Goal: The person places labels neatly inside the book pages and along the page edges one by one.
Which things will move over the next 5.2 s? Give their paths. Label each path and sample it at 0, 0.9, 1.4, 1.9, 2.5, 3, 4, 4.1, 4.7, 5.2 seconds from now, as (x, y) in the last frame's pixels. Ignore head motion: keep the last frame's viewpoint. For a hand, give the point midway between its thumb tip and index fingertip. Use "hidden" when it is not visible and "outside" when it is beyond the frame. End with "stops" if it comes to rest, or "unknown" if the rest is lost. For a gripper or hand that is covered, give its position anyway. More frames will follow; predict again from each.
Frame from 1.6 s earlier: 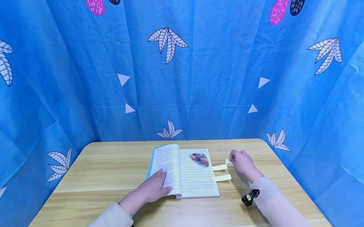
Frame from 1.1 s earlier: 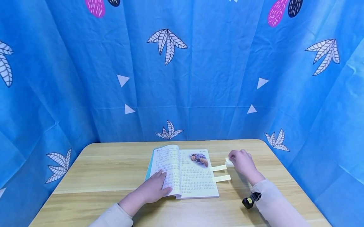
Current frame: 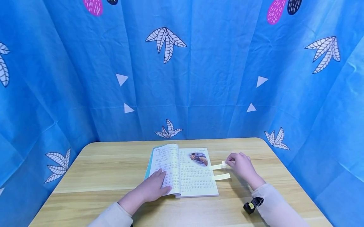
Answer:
pale yellow sticky label: (225, 163) (222, 172) (222, 174) (220, 181) (219, 185) (219, 188) stops
right hand: (225, 163) (222, 172) (222, 174) (220, 180) (218, 184) (217, 187) stops

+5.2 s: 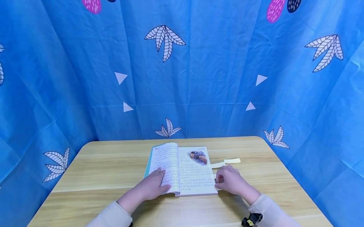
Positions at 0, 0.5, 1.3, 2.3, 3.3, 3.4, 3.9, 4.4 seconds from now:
right hand: (214, 186) (211, 178) (211, 172) stops

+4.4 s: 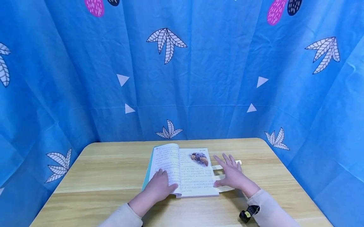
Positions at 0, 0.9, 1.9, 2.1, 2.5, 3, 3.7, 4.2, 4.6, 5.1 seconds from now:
illustrated book page: (198, 172) (198, 172) (198, 172) (198, 172) (198, 172) (198, 170) (197, 168) (194, 166) stops
left hand: (168, 180) (174, 181) (182, 189) (182, 190) (182, 190) (181, 189) (181, 186) (180, 184) stops

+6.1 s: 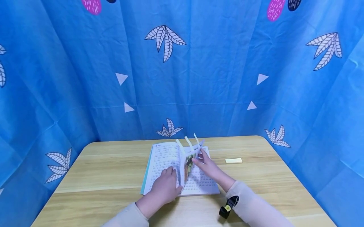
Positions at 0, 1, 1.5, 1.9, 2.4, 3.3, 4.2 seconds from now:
illustrated book page: (189, 164) (183, 162) (179, 162) (176, 160) (171, 160) (169, 162) (166, 164)
left hand: (176, 180) (171, 180) (163, 182) unknown
right hand: (195, 154) (186, 158) (183, 158) (180, 160) (177, 160) (172, 164) (168, 169)

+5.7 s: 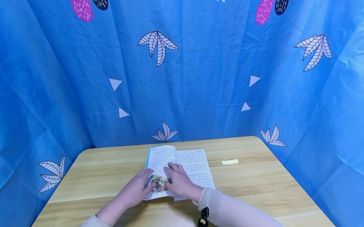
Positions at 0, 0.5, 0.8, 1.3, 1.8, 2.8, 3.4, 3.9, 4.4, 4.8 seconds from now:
left hand: (152, 178) (160, 182) stops
right hand: (162, 175) (161, 175) (161, 175) (162, 175) (163, 174) (176, 173) (191, 170) (201, 169) (212, 165) (217, 163)

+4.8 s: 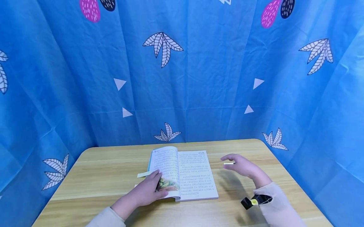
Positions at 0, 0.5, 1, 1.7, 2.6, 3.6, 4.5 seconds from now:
right hand: (220, 164) (225, 163) (229, 160) (228, 162) (227, 165) (229, 164) (227, 161)

